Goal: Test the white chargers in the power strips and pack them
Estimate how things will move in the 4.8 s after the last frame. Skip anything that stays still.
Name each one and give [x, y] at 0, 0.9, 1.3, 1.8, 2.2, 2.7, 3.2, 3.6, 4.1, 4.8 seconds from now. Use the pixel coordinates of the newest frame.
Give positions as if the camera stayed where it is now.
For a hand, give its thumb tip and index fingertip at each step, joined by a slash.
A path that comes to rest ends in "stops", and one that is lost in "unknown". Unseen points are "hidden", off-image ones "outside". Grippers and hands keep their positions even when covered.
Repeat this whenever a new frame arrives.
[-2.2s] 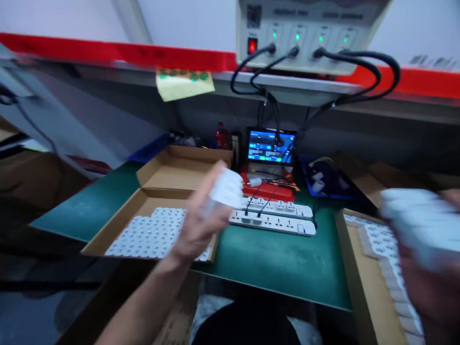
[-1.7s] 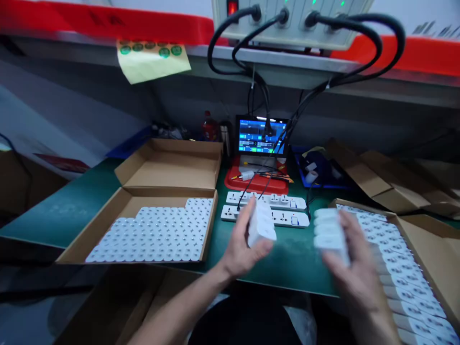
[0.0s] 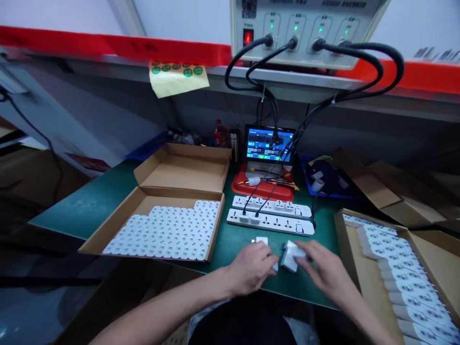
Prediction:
black test cable: [251, 196] [251, 196] [251, 194] [268, 193] [282, 194] [286, 197] stops
black test cable: [265, 201] [265, 201] [263, 199] [304, 200] [302, 201] stops
white charger: hidden hidden hidden hidden hidden hidden [246, 214] [245, 207] [232, 205] hidden
white charger: [255, 221] hidden hidden hidden hidden hidden [252, 217] [252, 213] [227, 210] hidden
left hand: [274, 268]/[274, 261] [275, 226]/[275, 221] [245, 213]/[246, 214] [268, 214]/[269, 218] [281, 216]/[281, 219] [281, 221]/[280, 219] [243, 219]/[247, 213] [246, 212]/[250, 206] [236, 210]/[232, 196] [211, 202]/[208, 199]
right hand: [299, 257]/[290, 246] [291, 225]/[285, 217] [256, 213]/[257, 215] [295, 218]/[295, 220] [293, 220]/[293, 222] [293, 220]/[295, 224] [259, 220]/[254, 215] [258, 211]/[255, 204] [266, 224]/[265, 212] [292, 244]/[292, 243]

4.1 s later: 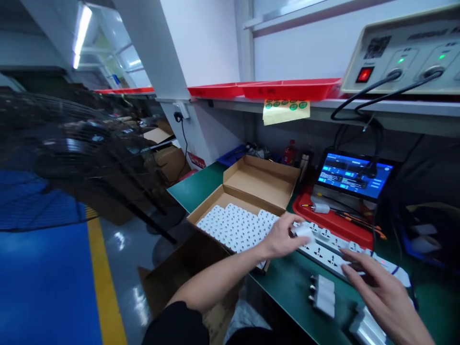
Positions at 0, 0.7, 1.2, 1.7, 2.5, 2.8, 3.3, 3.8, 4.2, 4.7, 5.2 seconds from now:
black test cable: [374, 247] [374, 247] [374, 247] [374, 247] [374, 247] [376, 248] [319, 221] [319, 222] [322, 225] stops
black test cable: [397, 263] [397, 263] [397, 263] [397, 263] [398, 264] [406, 265] [348, 239] [342, 236] stops
white charger: [353, 276] [353, 276] [353, 276] [353, 276] [353, 276] [353, 276] [353, 276] [353, 276] [353, 276] [353, 276] [375, 272]
white charger: [371, 288] [371, 288] [371, 288] [371, 288] [371, 288] hidden hidden hidden hidden [367, 285] [394, 291]
white charger: hidden [375, 318] [323, 256] [320, 253] hidden hidden [320, 256] stops
left hand: [307, 237]/[302, 221] [276, 218]/[273, 215] [325, 327]/[327, 324] [308, 245]/[311, 241] [320, 257]/[318, 250] [365, 278]/[359, 274] [311, 238]/[311, 241] [310, 239]/[311, 243] [311, 241]/[310, 245] [339, 254]/[331, 242] [371, 275]/[375, 271]
right hand: [346, 271]/[341, 254] [373, 316]/[370, 313] [331, 259]/[321, 248] [328, 260]/[320, 246] [379, 284]/[378, 287] [382, 280]/[381, 283] [332, 252]/[328, 255] [327, 249]/[325, 252] [327, 252]/[324, 253] [375, 288]/[366, 276] [406, 298]/[396, 280]

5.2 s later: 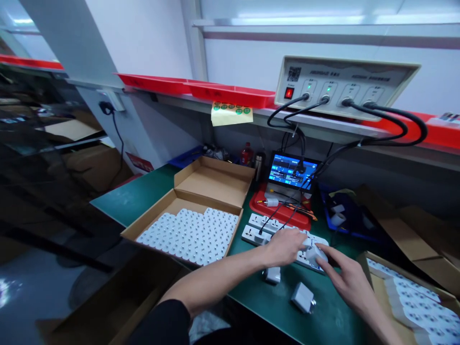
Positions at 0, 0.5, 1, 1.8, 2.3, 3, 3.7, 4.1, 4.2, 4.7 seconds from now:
black test cable: [270, 217] [270, 217] [270, 217] [270, 217] [270, 217] [272, 213] [268, 217] [283, 221] [292, 225] [300, 226]
black test cable: [286, 221] [286, 221] [286, 221] [286, 221] [286, 221] [284, 223] [284, 224] [319, 234] [322, 236] [316, 236]
white charger: [305, 244] [247, 218] hidden hidden hidden hidden hidden hidden hidden hidden
white charger: [316, 255] [251, 222] hidden hidden hidden hidden hidden hidden hidden hidden
left hand: [302, 247]/[305, 244] [251, 223]/[249, 211] [210, 201]/[203, 211] [275, 284]/[282, 279] [287, 250]/[293, 248] [270, 233]/[267, 232] [259, 232]/[260, 233] [280, 238]/[279, 244] [289, 242]/[288, 248] [296, 244]/[295, 249]
right hand: [319, 257]/[316, 247] [297, 265]/[294, 248] unknown

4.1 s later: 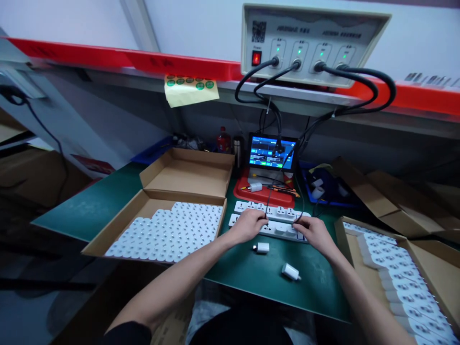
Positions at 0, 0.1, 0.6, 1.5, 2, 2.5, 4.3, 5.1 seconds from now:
black test cable: [267, 203] [277, 206] [285, 205] stops
white charger: hidden hidden hidden [253, 221] [249, 213] [208, 232] hidden hidden
white charger: hidden hidden hidden [261, 224] [255, 217] [221, 231] hidden hidden
white charger: [290, 272] [290, 272] [290, 272] [290, 272] hidden hidden [279, 270] [257, 223]
left hand: [267, 220]/[266, 225] [276, 222]/[275, 227] [283, 222]/[282, 227] [250, 224]/[253, 217] [249, 208]/[253, 204] [211, 234]/[214, 219] [126, 221]/[132, 225] [254, 250]/[255, 246]
right hand: [292, 224]/[294, 228] [296, 225]/[296, 229] [295, 228]/[295, 231] [264, 226]/[258, 218] [255, 220]/[257, 211] [220, 230]/[223, 220] [286, 269]/[281, 270] [264, 222]/[257, 219]

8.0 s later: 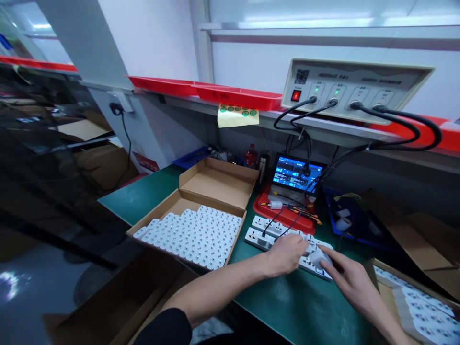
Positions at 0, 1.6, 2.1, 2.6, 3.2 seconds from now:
white charger: [308, 249] [241, 236] hidden hidden hidden
white charger: [317, 257] [241, 237] hidden hidden hidden
left hand: [300, 253]/[306, 249] [239, 244]/[243, 228] unknown
right hand: [320, 258]/[315, 246] [245, 244]/[248, 229] [316, 280]/[312, 271] outside outside

